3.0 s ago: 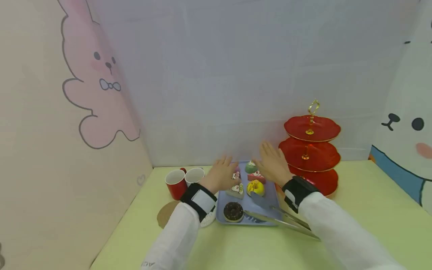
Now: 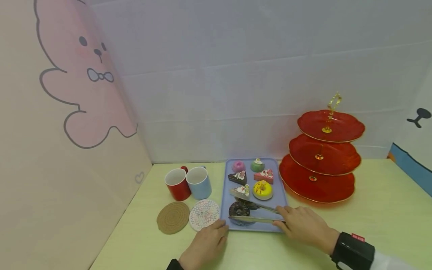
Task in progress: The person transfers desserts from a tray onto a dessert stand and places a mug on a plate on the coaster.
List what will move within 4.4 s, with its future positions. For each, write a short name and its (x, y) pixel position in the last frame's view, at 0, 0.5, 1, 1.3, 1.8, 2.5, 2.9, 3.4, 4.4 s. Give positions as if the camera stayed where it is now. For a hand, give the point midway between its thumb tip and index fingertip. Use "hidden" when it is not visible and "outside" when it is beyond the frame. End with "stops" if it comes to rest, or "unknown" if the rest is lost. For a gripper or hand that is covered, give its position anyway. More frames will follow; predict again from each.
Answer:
metal tongs: (261, 213) (268, 193) (305, 190) (331, 192) (355, 188) (348, 186) (348, 188) (351, 191) (336, 201)
chocolate donut: (239, 211) (249, 188) (284, 183) (309, 186) (336, 185) (330, 185) stops
right hand: (276, 219) (285, 202) (321, 203) (349, 204) (378, 205) (366, 201) (365, 201) (369, 204) (359, 215)

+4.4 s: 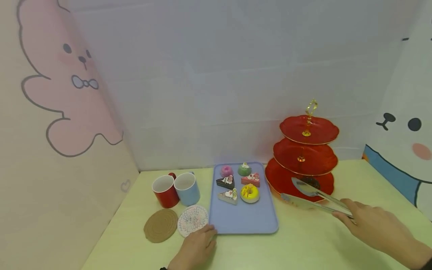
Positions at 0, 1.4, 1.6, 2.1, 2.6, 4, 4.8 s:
metal tongs: (317, 199) (272, 201) (270, 200) (268, 199) (268, 199) (291, 188) (306, 190)
yellow donut: (250, 194) (250, 194) (250, 194) (248, 193) (248, 194) (269, 179) (285, 181)
right hand: (337, 211) (288, 210) (286, 210) (283, 210) (284, 211) (308, 201) (324, 205)

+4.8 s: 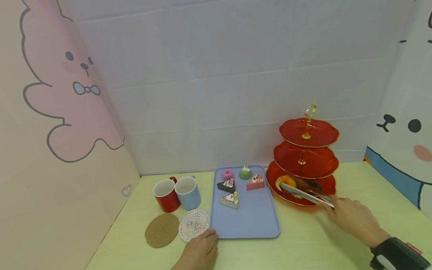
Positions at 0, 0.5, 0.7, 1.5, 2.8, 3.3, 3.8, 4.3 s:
metal tongs: (307, 193) (308, 195) (308, 195) (311, 195) (272, 200) (256, 203) stops
right hand: (326, 208) (328, 210) (327, 208) (327, 206) (285, 210) (269, 210) (267, 213) (267, 212)

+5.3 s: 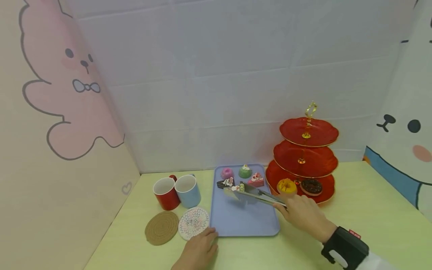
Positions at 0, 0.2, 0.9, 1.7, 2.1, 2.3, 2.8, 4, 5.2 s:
metal tongs: (261, 195) (267, 190) (315, 174) (351, 163) (340, 157) (334, 158) (330, 159) (340, 161) (275, 186)
white cake slice: (233, 191) (235, 185) (280, 165) (319, 153) (313, 153) (308, 153) stops
right hand: (275, 207) (281, 202) (336, 190) (381, 186) (360, 171) (355, 172) (351, 173) (362, 175) (289, 195)

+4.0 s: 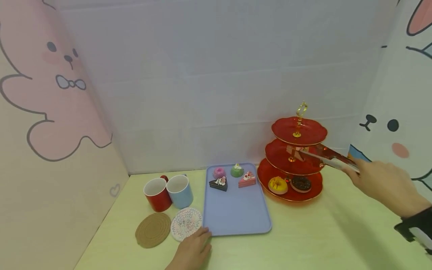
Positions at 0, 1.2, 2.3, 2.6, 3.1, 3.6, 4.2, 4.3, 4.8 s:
metal tongs: (329, 159) (268, 184) (258, 186) (258, 190) (260, 196) (258, 196) (258, 195) (259, 195) (286, 179)
pink cake slice: (247, 180) (247, 180) (246, 184) (245, 188) (244, 193) (241, 197) (241, 195) (242, 195) (258, 174)
right hand: (350, 171) (281, 193) (269, 193) (270, 198) (272, 203) (273, 202) (272, 204) (274, 203) (301, 186)

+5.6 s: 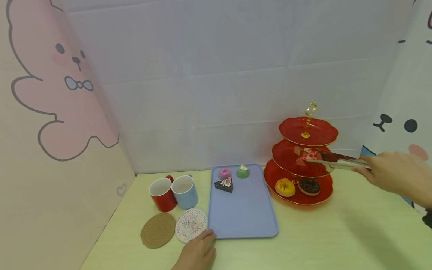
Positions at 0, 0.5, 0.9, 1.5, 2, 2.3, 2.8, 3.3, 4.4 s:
metal tongs: (339, 160) (335, 159) (334, 159) (332, 156) (338, 154) (356, 156) (348, 187) (282, 201) (244, 186)
right hand: (360, 171) (357, 169) (355, 168) (347, 163) (360, 162) (375, 161) (367, 190) (297, 209) (256, 191)

